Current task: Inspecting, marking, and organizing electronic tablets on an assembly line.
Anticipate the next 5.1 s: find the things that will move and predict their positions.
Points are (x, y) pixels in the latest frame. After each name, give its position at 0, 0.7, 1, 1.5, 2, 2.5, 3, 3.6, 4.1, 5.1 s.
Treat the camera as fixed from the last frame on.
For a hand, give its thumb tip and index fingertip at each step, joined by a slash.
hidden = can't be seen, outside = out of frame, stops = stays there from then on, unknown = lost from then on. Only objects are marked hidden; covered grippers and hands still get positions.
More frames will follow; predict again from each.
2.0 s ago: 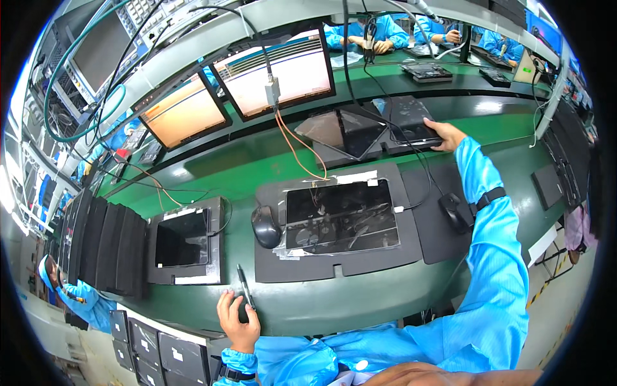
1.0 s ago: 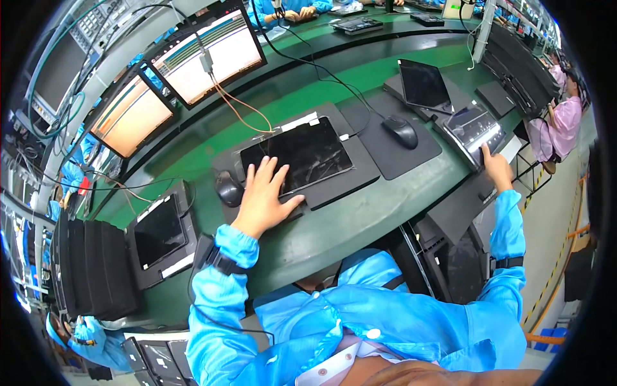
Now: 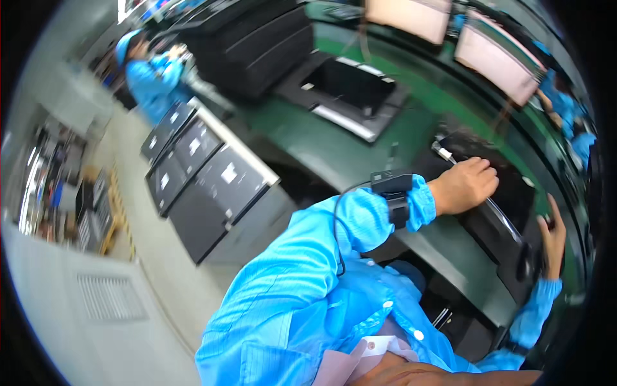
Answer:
black tablet in film: (487, 183) (196, 217) stops
black tablet in film: hidden hidden (554, 264) (554, 264) (553, 263) (562, 267) (421, 179) (390, 156) (391, 163) (486, 182)
black cable with white plug: (517, 231) (517, 231) (517, 231) (517, 231) (517, 231) (517, 231) (509, 241) (458, 213) (443, 197) (518, 216)
left hand: (481, 192)/(491, 181) (180, 221)/(179, 224) (280, 178)/(277, 166) (413, 232)/(416, 230) (410, 229)/(414, 228) (467, 231)/(474, 235) (394, 202)/(405, 182) (362, 178)/(377, 171) (369, 185)/(380, 174) (451, 191)/(454, 145)
right hand: (539, 220)/(545, 200) (526, 263)/(539, 260) (522, 259)/(535, 255) (525, 260)/(539, 255) (535, 270)/(546, 264) (558, 289)/(563, 286) (509, 236)/(513, 241) (473, 217)/(469, 211) (449, 202)/(448, 193) (513, 214)/(507, 210)

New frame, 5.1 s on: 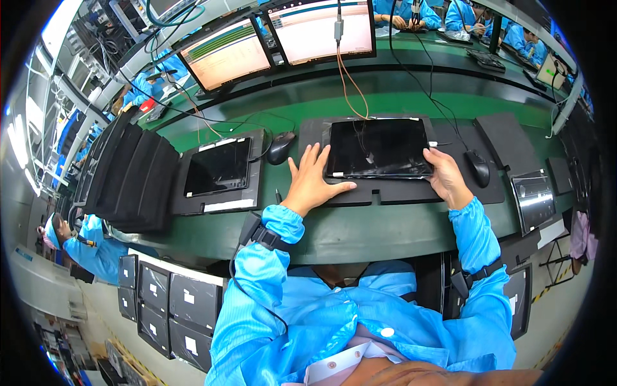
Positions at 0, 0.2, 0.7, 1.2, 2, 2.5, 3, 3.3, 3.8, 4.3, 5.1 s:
black tablet in film: (218, 167) (218, 167) (218, 167) (218, 167) (218, 167) (217, 169) (198, 194) (169, 317) (196, 335) stops
left hand: (351, 186)/(325, 147) (352, 186)/(327, 149) (356, 188)/(339, 158) (291, 181)/(267, 158) (249, 196)/(223, 180) (242, 193)/(220, 180) (192, 219)/(183, 213) (163, 335)/(160, 329) (183, 342)/(191, 344) (177, 311)/(179, 319) (310, 244)/(307, 242)
right hand: (427, 147)/(420, 149) (422, 153)/(430, 149) (425, 181)/(428, 158) (357, 164)/(359, 148) (272, 151)/(285, 132) (258, 160)/(258, 153) (228, 124)/(224, 108) (270, 154)/(269, 131) (270, 148)/(283, 128) (269, 148)/(279, 128) (524, 202)/(532, 191)

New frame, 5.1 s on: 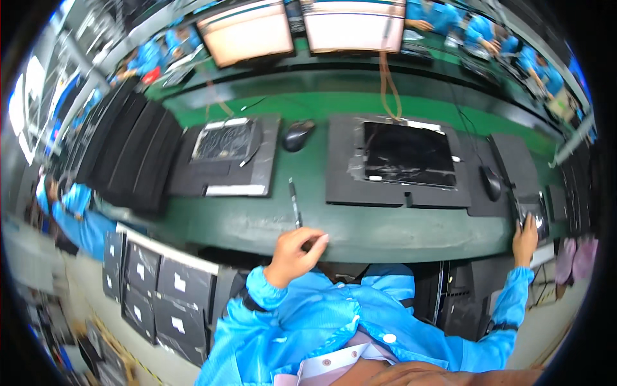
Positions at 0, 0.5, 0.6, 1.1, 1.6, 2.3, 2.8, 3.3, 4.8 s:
black tablet in film: (532, 218) (283, 216) (232, 214) (193, 223) (202, 218) (208, 160) (217, 153) (224, 147) (227, 148)
black pen: (295, 204) (295, 204) (295, 204) (295, 204) (295, 204) (295, 204) (295, 204) (295, 204) (178, 264)
black cable with black plug: (245, 162) (234, 181) (232, 185) (223, 203) (236, 208) hidden hidden hidden hidden
left hand: (323, 240)/(321, 238) (277, 227)/(289, 211) (232, 233)/(235, 216) (192, 245)/(194, 229) (201, 240)/(204, 225) (213, 165)/(218, 159) (218, 171)/(210, 172) (214, 175)/(196, 155) (193, 330)/(177, 341)
right hand: (522, 223)/(531, 214) (367, 206)/(353, 201) (302, 169)/(291, 152) (238, 204)/(235, 196) (246, 209)/(244, 202) (252, 184)/(243, 161) (259, 173)/(254, 156) (257, 171)/(252, 155) (173, 269)/(175, 268)

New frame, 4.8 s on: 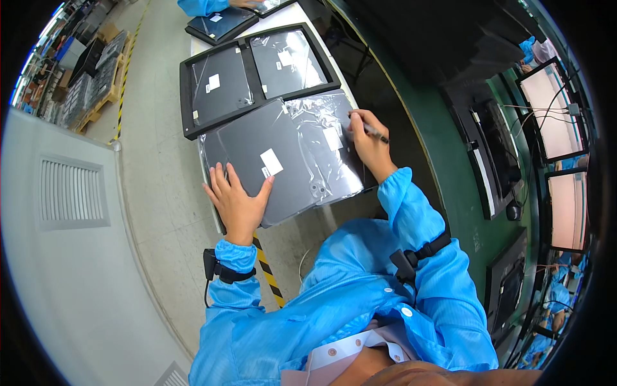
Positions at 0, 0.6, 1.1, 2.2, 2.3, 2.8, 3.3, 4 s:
black tablet in film: hidden hidden (240, 174) (250, 144) (256, 168) (230, 60) (224, 71) (224, 71)
black tablet in film: (258, 164) (246, 171) (190, 182) (231, 200) (223, 207) (198, 93) (229, 100) (330, 99)
black foam tray: (497, 363) (497, 363) (497, 363) (497, 363) (497, 363) (497, 363) (497, 363) outside
black pen: (371, 130) (326, 171) (268, 173) (366, 169) (367, 174) (321, 70) (398, 154) outside
black tablet in film: (328, 145) (328, 145) (328, 145) (322, 155) (322, 159) (286, 46) (304, 55) (304, 55)
black foam tray: (294, 162) (294, 162) (294, 162) (281, 165) (280, 170) (249, 63) (265, 69) (265, 69)
left hand: (268, 182)/(227, 167) (222, 189)/(213, 170) (193, 201)/(189, 186) (196, 208)/(210, 201) (189, 219)/(202, 206) (169, 98)/(182, 97) (271, 117)/(271, 112) (327, 113)/(347, 107)
right hand: (350, 120)/(347, 119) (301, 165)/(299, 149) (250, 168)/(249, 167) (352, 168)/(365, 152) (353, 173)/(365, 156) (311, 69)/(321, 48) (392, 174)/(399, 157) outside

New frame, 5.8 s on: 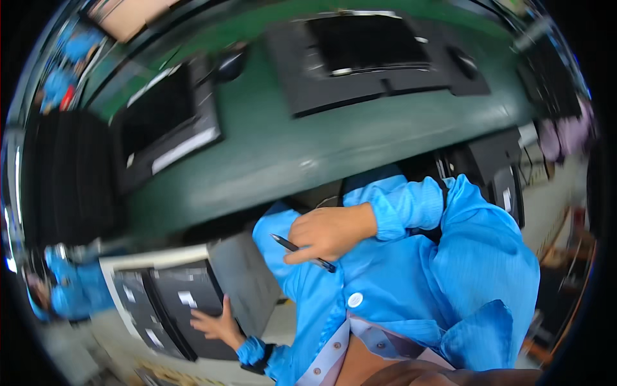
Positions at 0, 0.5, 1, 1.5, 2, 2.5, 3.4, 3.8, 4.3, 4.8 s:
black foam tray: (198, 317) hidden hidden hidden hidden hidden (226, 342) stops
black pen: (303, 253) (398, 115) stops
left hand: (227, 298)/(191, 312) (363, 209)/(372, 200) (440, 174)/(434, 157) (468, 140)/(456, 143) (458, 133)/(451, 138) (460, 136)/(447, 148) (355, 209)/(353, 201) (356, 200)/(351, 191) (359, 199)/(352, 190) (348, 199)/(339, 193)
right hand: (312, 259)/(294, 258) (419, 145)/(428, 118) (477, 162)/(476, 167) (490, 153)/(491, 161) (490, 143)/(492, 155) (491, 137)/(492, 150) (453, 196)/(458, 186) (447, 194)/(451, 186) (467, 211)/(469, 207) (519, 124)/(527, 120)

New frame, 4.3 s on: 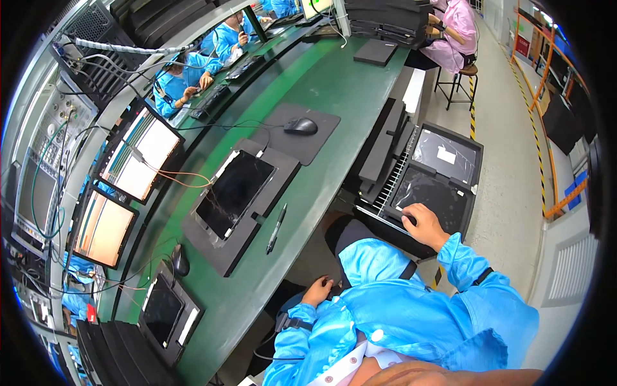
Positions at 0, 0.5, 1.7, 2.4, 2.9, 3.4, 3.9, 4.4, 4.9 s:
black foam pad: (375, 52) (375, 52) (367, 68) (198, 232) (153, 230) stops
black foam tray: (437, 180) (437, 180) (437, 180) (437, 180) (437, 180) (437, 180) (437, 180) (440, 184) (456, 178)
gray tablet in film with white label: (445, 155) (445, 155) (445, 155) (445, 155) (445, 155) (445, 155) (445, 155) (448, 159) (465, 148)
black tablet in film: (431, 203) (424, 198) (424, 198) (424, 198) (424, 198) (424, 198) (429, 203) (432, 206) (449, 200)
left hand: (333, 280)/(327, 278) (330, 286)/(324, 285) (338, 271)/(334, 268) (322, 284)/(316, 277) (319, 280)/(316, 278) (325, 283)/(324, 279) (315, 283)/(313, 277) (382, 244)/(383, 240) (320, 273)/(320, 271)
right hand: (406, 218)/(406, 212) (388, 101)/(390, 88) (407, 79)/(399, 78) (201, 193)/(204, 189) (171, 208)/(167, 171) (170, 252)/(171, 241) (313, 202)/(308, 187) (473, 174)/(474, 181) (500, 160)/(494, 160)

